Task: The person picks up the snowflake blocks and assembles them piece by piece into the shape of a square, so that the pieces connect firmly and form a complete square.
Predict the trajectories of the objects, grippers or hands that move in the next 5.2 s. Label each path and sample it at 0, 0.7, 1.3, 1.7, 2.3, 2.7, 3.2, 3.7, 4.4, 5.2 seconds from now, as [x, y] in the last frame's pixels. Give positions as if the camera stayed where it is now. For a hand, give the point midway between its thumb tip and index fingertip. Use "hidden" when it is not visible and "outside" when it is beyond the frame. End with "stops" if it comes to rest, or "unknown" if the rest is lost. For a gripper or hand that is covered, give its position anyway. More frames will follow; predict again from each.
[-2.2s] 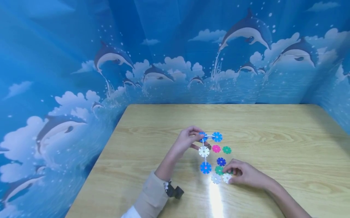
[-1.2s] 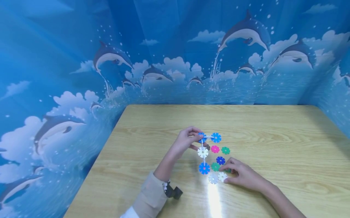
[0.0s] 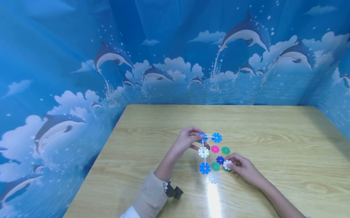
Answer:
white snowflake block: [228, 165] [227, 142] [227, 138] [225, 139] [225, 141] [225, 137] stops
dark blue snowflake block: [220, 160] [220, 160] [220, 160] [220, 160] [220, 160] [220, 160] [220, 160] [220, 160] [224, 153] [234, 138]
right hand: [226, 163] [227, 140] [226, 138] [226, 141] [226, 142] [226, 137] [222, 151] [219, 160] [223, 152] [233, 135]

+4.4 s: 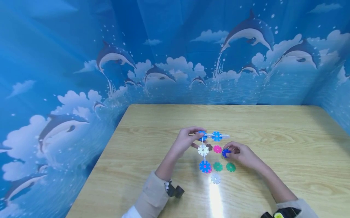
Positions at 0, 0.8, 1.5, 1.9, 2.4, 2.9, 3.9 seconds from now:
blue and white snowflake block assembly: [203, 150] [204, 150] [205, 152] [205, 153] [205, 153] [208, 153] [216, 146]
white snowflake block: [225, 136] [226, 136] [227, 138] [227, 138] [226, 138] [229, 137] [211, 122]
dark blue snowflake block: [226, 153] [237, 138] [235, 139] [235, 139] [234, 139] [236, 137] [214, 116]
right hand: [226, 153] [236, 135] [233, 136] [234, 136] [232, 136] [236, 133] [220, 146]

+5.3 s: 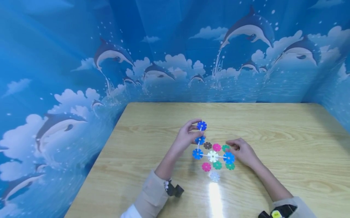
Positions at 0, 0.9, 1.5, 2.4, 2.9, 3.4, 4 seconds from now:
blue and white snowflake block assembly: [213, 156] [215, 159] [216, 161] [216, 163] [215, 163] [212, 168] [211, 172]
white snowflake block: [201, 133] [203, 135] hidden hidden hidden [205, 141] [205, 143]
dark blue snowflake block: [202, 126] [205, 128] [206, 130] [208, 132] [208, 131] [208, 134] [208, 137]
green snowflake block: [226, 148] [229, 144] [222, 131] [217, 133] [217, 134] [214, 136] [214, 138]
left hand: [202, 126] [205, 128] [207, 130] [208, 131] [208, 131] [207, 130] [209, 133]
right hand: [226, 147] [229, 143] [221, 130] [216, 134] [216, 134] [214, 137] [214, 139]

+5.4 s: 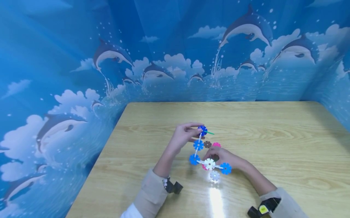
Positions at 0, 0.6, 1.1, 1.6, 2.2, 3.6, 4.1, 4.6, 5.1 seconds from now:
blue and white snowflake block assembly: [209, 164] [209, 164] [211, 164] [214, 164] [218, 166] [216, 168] [215, 164] stops
pink snowflake block: [206, 166] [208, 156] [218, 139] [221, 134] [220, 136] [218, 137] [217, 134] stops
right hand: [209, 162] [207, 155] [216, 137] [220, 131] [219, 132] [217, 133] [222, 127] [215, 158] [215, 174]

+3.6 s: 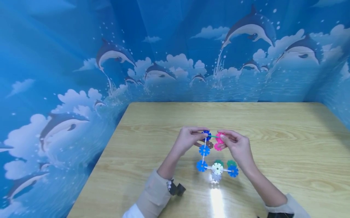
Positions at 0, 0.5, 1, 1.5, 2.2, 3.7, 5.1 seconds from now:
white snowflake block: [216, 177] [216, 177] [216, 177] [215, 177] [216, 172] [228, 132] [228, 134]
right hand: [219, 134] [225, 128] [217, 159] [217, 175] [216, 170] [227, 131] [225, 134]

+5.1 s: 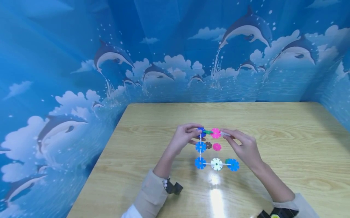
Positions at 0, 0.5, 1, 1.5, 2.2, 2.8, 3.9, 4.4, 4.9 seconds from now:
pink snowflake block: [217, 147] [217, 147] [217, 147] [217, 147] [217, 147] [217, 147] [221, 147] [228, 140] [235, 134]
right hand: [223, 134] [225, 139] [226, 140] [225, 140] [220, 137] [218, 146] [219, 146] [226, 135] [234, 129]

